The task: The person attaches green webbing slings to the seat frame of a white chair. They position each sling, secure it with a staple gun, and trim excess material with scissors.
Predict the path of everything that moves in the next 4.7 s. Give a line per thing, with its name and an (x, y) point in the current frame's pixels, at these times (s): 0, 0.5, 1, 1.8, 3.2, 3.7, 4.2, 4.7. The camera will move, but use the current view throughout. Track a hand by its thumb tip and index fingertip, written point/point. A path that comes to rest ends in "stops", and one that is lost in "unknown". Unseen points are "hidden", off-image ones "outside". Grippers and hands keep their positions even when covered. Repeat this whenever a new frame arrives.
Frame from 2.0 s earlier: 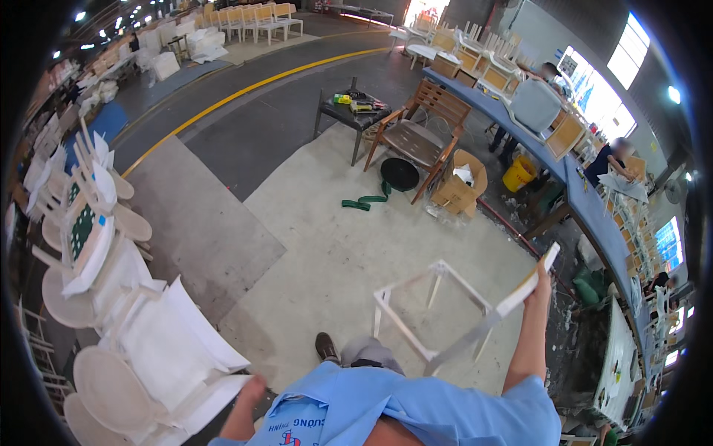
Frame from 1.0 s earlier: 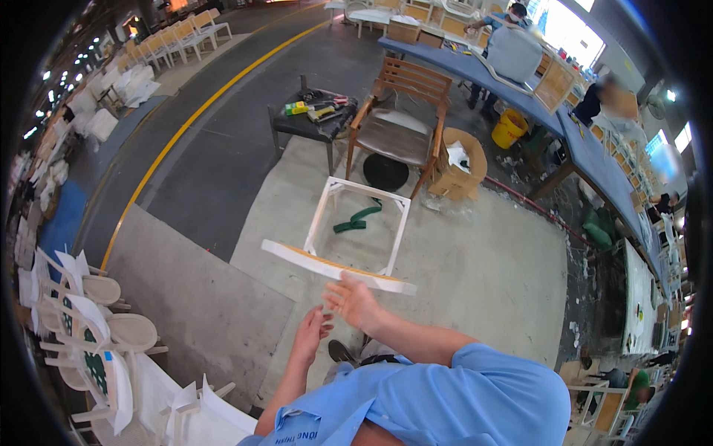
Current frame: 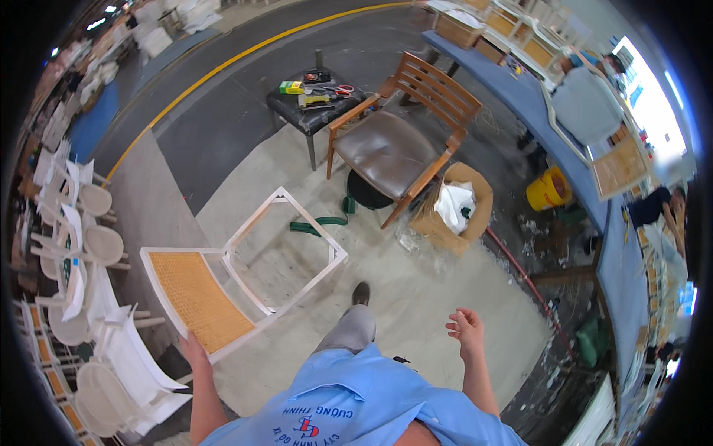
white chair frame with cane back: (239, 279) (249, 267) (244, 285) (253, 288) (264, 281) (257, 281) (255, 265) (262, 261)
green webbing strap: (317, 224) (317, 224) (317, 224) (317, 224) (320, 231) (318, 229) (324, 196) (327, 215)
left hand: (186, 323)/(183, 323) (188, 311)/(184, 325) (191, 341)/(185, 357) (322, 221)/(317, 233) (320, 204)/(313, 215) (316, 198)/(311, 211) (316, 214)/(324, 212) (313, 235)/(308, 233)
right hand: (458, 312)/(457, 310) (464, 285)/(465, 287) (348, 124)/(354, 126) (333, 130)/(337, 132) (325, 225)/(322, 221) (333, 225)/(333, 223) (324, 188)/(322, 196) (343, 175)/(343, 184)

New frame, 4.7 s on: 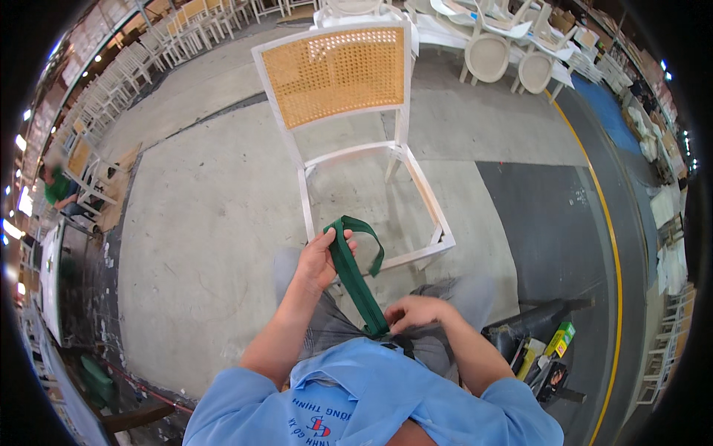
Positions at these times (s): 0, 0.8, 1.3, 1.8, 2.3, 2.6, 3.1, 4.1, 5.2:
white chair frame with cane back: (351, 151) (351, 151) (351, 151) (351, 151) (351, 151) (351, 151) (351, 151) (369, 160) (364, 166)
green webbing strap: (354, 273) (367, 279) (383, 260) (365, 276) (355, 275) (353, 264) (348, 238) (353, 241) (353, 244)
yellow pneumatic staple gun: (528, 357) (528, 357) (528, 357) (528, 357) (528, 357) hidden hidden hidden (541, 334)
left hand: (333, 229)/(343, 227) (368, 280)/(376, 270) (383, 309)/(382, 286) (359, 261)/(360, 265) (346, 257)/(349, 259) (347, 247)/(342, 241) (326, 199)/(315, 196) (326, 184)/(318, 194) (324, 183)/(315, 198)
right hand: (395, 334)/(385, 327) (391, 248)/(378, 274) (375, 238)/(370, 239) (377, 258)/(373, 255) (362, 256)/(358, 248) (359, 242)/(355, 236) (334, 189)/(334, 189) (345, 167)/(346, 166) (534, 340)/(550, 323)

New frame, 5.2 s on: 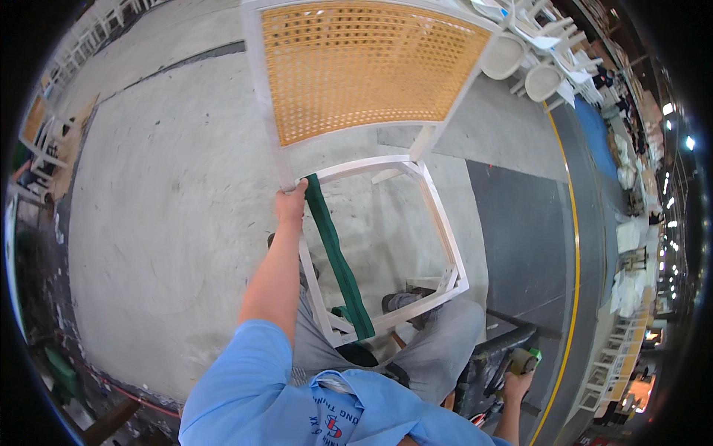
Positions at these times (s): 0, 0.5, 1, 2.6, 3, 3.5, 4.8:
white chair frame with cane back: (362, 165) (370, 160) (371, 156) (374, 157) (360, 155) (366, 161) (405, 160)
green webbing strap: (336, 256) (343, 253) (343, 253) (348, 255) (338, 250) (325, 247) (359, 246)
yellow pneumatic staple gun: (518, 366) (367, 209) (327, 186) (333, 193) (471, 235) (519, 373) (505, 376)
left hand: (307, 178)/(292, 192) (310, 178)/(288, 190) (311, 181)/(290, 192) (312, 190)/(299, 189) (301, 179)/(286, 180) (318, 254)/(312, 253) (369, 311)/(371, 312)
right hand: (510, 369)/(526, 355) (361, 191)/(365, 196) (315, 173)/(322, 179) (317, 180)/(324, 184) (468, 211)/(468, 214) (533, 360)/(523, 362) (383, 305)/(383, 305)

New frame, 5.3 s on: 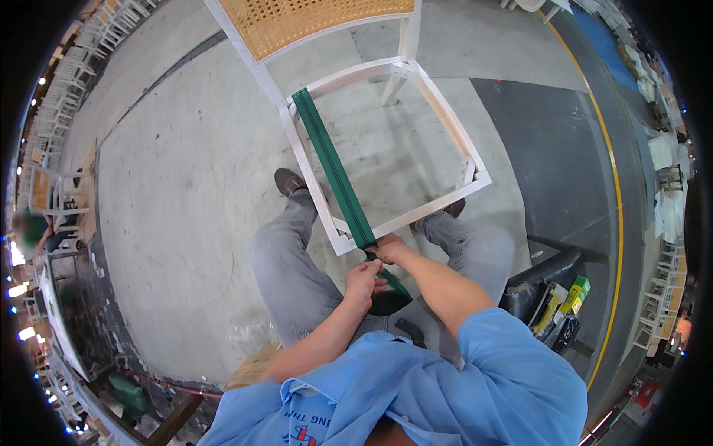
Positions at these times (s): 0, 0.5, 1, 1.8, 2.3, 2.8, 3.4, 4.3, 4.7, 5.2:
green webbing strap: (338, 178) (345, 164) (336, 166) (317, 203) (306, 209) (307, 195) (337, 171) (370, 160) (373, 159) (378, 158)
yellow pneumatic staple gun: (549, 309) (549, 309) (549, 309) (549, 309) (549, 309) (549, 309) (551, 318) (422, 231) (421, 231) (414, 236)
left hand: (377, 259)/(380, 262) (364, 230)/(380, 239) (365, 231)/(378, 235) (331, 217)/(338, 222) (366, 225)/(360, 248) (357, 217)/(349, 230) (371, 207)/(357, 210) (387, 202)/(380, 207) (389, 198)/(380, 209) (390, 206)/(381, 209)
right hand: (365, 249)/(368, 239) (367, 228)/(367, 230) (373, 219)/(367, 222) (364, 225)/(360, 225) (354, 202)/(351, 205) (370, 216)/(358, 225) (544, 323)/(549, 313) (405, 238)/(413, 231) (404, 237)/(412, 227) (398, 243)/(409, 239)

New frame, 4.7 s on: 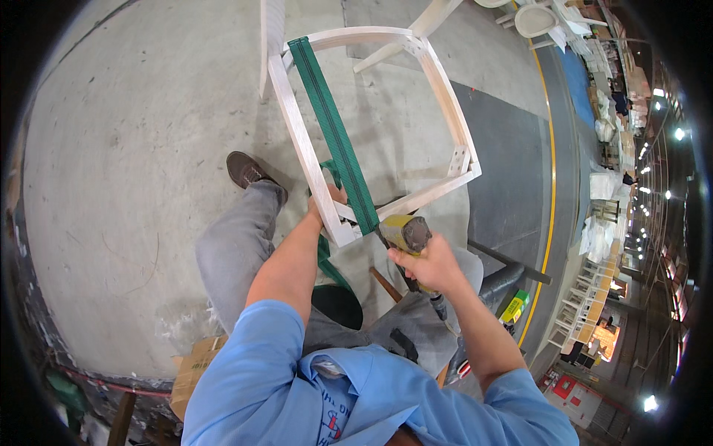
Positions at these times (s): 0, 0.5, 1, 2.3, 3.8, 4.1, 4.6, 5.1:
green webbing strap: (336, 143) (342, 143) (321, 133) (338, 145) (341, 161) (329, 157) (295, 164) (311, 181)
yellow pneumatic staple gun: (408, 248) (400, 252) (483, 285) (420, 254) (515, 337) (487, 323) stops
red-handled scissors: (468, 364) (468, 364) (468, 364) (468, 364) (468, 364) (470, 362) (473, 358) (503, 354)
left hand: (349, 190)/(334, 199) (348, 199)/(336, 200) (316, 194)/(315, 201) (351, 183)/(362, 188) (358, 209)/(359, 214) (347, 197)/(349, 196) (302, 226)/(307, 230) (296, 244)/(307, 244)
right hand: (391, 253)/(396, 240) (384, 260)/(391, 253) (470, 277)/(467, 271) (393, 241)/(398, 241) (522, 321)/(514, 318) (493, 308)/(483, 310) (463, 355)/(473, 351) (485, 335)/(499, 321)

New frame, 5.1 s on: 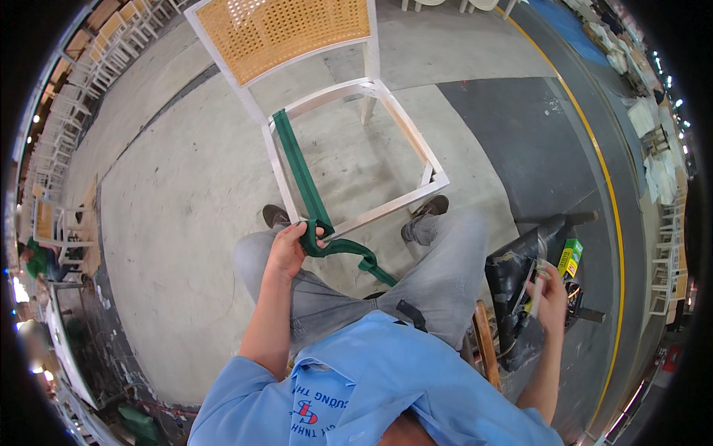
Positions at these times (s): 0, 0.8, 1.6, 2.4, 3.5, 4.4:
green webbing strap: (303, 178) (300, 179) (293, 193) stops
red-handled scissors: (537, 295) (352, 228) (555, 322) (553, 339) stops
left hand: (303, 222)/(314, 223) (298, 221)/(308, 220) (377, 234)/(378, 222) (384, 232)/(381, 230) (378, 209)/(379, 211) (381, 213)/(377, 207)
right hand: (524, 289)/(538, 271) (364, 239)/(353, 225) (551, 318)/(563, 317) (516, 226)/(512, 218) (396, 213)/(397, 215) (396, 218)/(390, 203)

